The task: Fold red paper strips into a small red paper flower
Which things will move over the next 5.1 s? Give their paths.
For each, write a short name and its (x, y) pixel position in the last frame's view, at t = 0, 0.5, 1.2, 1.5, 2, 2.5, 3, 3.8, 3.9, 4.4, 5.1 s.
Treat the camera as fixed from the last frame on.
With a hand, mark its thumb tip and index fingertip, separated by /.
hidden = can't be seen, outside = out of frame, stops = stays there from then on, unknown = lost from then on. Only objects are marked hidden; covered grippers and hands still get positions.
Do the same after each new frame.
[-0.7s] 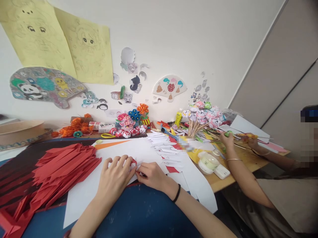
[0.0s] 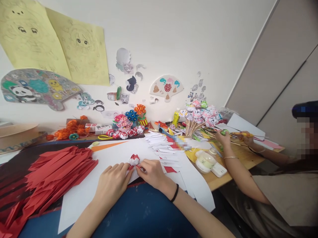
red and white paper flower: (134, 161) (130, 158) (136, 156) (138, 154) (137, 156) stops
left hand: (132, 169)/(126, 172) (121, 163)/(121, 165) (131, 169)/(138, 162) (136, 164)/(138, 165) (136, 165)/(139, 162) (136, 165)/(139, 163) (136, 165)/(138, 163) (136, 166)/(139, 163) (136, 166)/(140, 163) (137, 167)/(138, 166) (136, 167)/(137, 167)
right hand: (137, 167)/(141, 172) (138, 165)/(140, 163) (138, 165)/(142, 169) (138, 164)/(142, 168) (141, 163)/(138, 163) (141, 163)/(137, 164) (141, 163)/(138, 164) (143, 164)/(141, 166) (143, 165)/(141, 166) (142, 166)/(142, 169) (143, 165)/(143, 169)

